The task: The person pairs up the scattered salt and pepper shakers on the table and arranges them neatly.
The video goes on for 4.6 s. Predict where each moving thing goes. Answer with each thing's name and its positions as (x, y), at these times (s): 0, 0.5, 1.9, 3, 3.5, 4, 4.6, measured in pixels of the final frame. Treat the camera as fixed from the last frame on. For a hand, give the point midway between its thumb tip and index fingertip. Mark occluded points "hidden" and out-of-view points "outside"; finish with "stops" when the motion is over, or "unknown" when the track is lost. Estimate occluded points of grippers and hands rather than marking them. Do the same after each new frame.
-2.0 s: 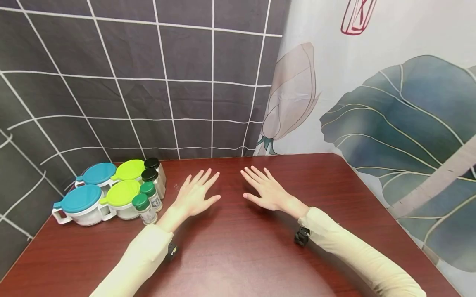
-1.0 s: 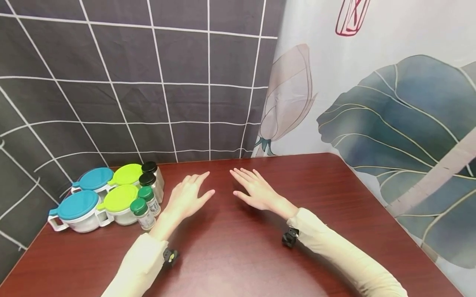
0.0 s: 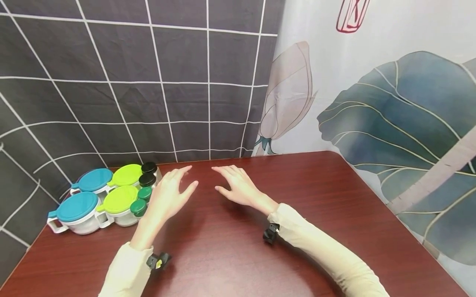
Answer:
left hand: (196, 175) (187, 172) (136, 172) (106, 181) (96, 189) (84, 192) (67, 196)
right hand: (216, 178) (206, 177) (180, 176) (168, 179) (163, 179) (161, 180) (155, 179)

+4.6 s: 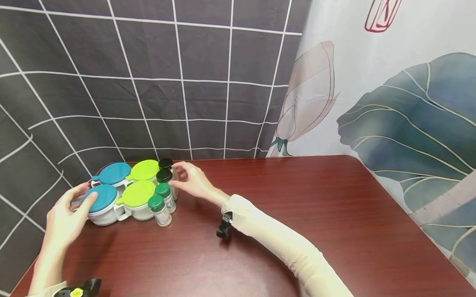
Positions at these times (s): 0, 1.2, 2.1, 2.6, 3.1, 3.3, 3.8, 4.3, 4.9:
left hand: (90, 189) (79, 199) (79, 201) (77, 202) (76, 205) (75, 207) (75, 209) (73, 212) (71, 219)

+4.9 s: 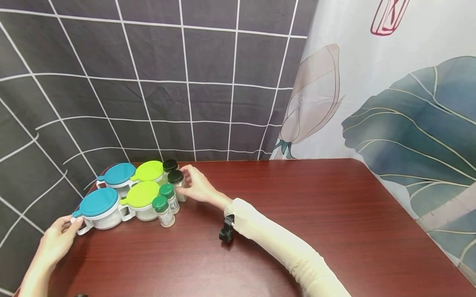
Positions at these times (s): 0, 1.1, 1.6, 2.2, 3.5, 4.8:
white seasoning pot with blue lid: (102, 209) (102, 208) (102, 208) (102, 209) (89, 209) (93, 193)
square glass shaker with black cap: (178, 185) (178, 184) (178, 185) (179, 186) (183, 187) (188, 184)
left hand: (77, 219) (81, 220) (81, 220) (80, 221) (62, 221) (67, 207)
right hand: (180, 181) (179, 183) (179, 184) (179, 184) (184, 185) (190, 182)

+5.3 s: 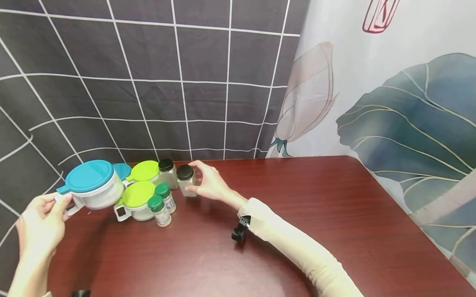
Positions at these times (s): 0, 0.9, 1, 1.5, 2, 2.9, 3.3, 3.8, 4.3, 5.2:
white seasoning pot with blue lid: (94, 184) (119, 173) (122, 174) (132, 171) (143, 168) (165, 166) (170, 166) (178, 167) (185, 167) (200, 171)
square glass shaker with black cap: (187, 181) (194, 180) (195, 179) (199, 179) (203, 177) (213, 175) (215, 175) (219, 175) (224, 174) (231, 173)
left hand: (68, 197) (92, 183) (94, 182) (106, 179) (118, 175) (142, 169) (147, 169) (156, 170) (165, 171) (182, 173)
right hand: (189, 178) (195, 177) (196, 177) (200, 177) (205, 175) (215, 173) (218, 173) (222, 173) (227, 172) (234, 171)

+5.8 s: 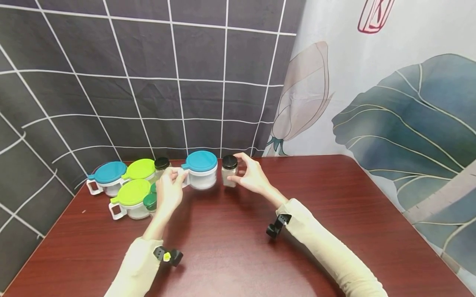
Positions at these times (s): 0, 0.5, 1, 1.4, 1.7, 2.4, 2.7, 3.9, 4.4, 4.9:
white seasoning pot with blue lid: (202, 169) (204, 170) (205, 170) (206, 170) (207, 169) (211, 169) (212, 169) (219, 170) stops
square glass shaker with black cap: (230, 171) (232, 171) (233, 170) (233, 170) (233, 171) (236, 170) (238, 170) stops
left hand: (185, 172) (189, 173) (190, 173) (191, 173) (192, 172) (196, 173) (197, 173) (207, 173) stops
right hand: (233, 169) (235, 168) (235, 168) (236, 168) (236, 168) (238, 168) (241, 168) stops

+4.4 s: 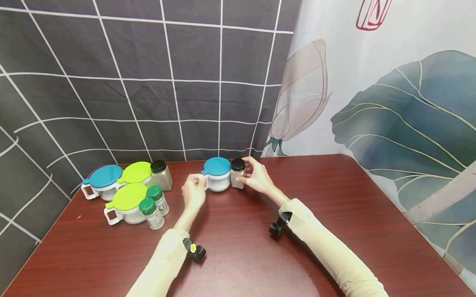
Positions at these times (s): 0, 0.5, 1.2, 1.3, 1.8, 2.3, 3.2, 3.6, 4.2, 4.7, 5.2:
left hand: (205, 177) (206, 177) (207, 176) (207, 176) (207, 176) (207, 175) (207, 173) (206, 172) (205, 168) (200, 164) (190, 164)
right hand: (241, 171) (241, 171) (242, 170) (242, 170) (243, 169) (243, 168) (244, 165) (244, 164) (245, 162) (245, 160) (239, 162)

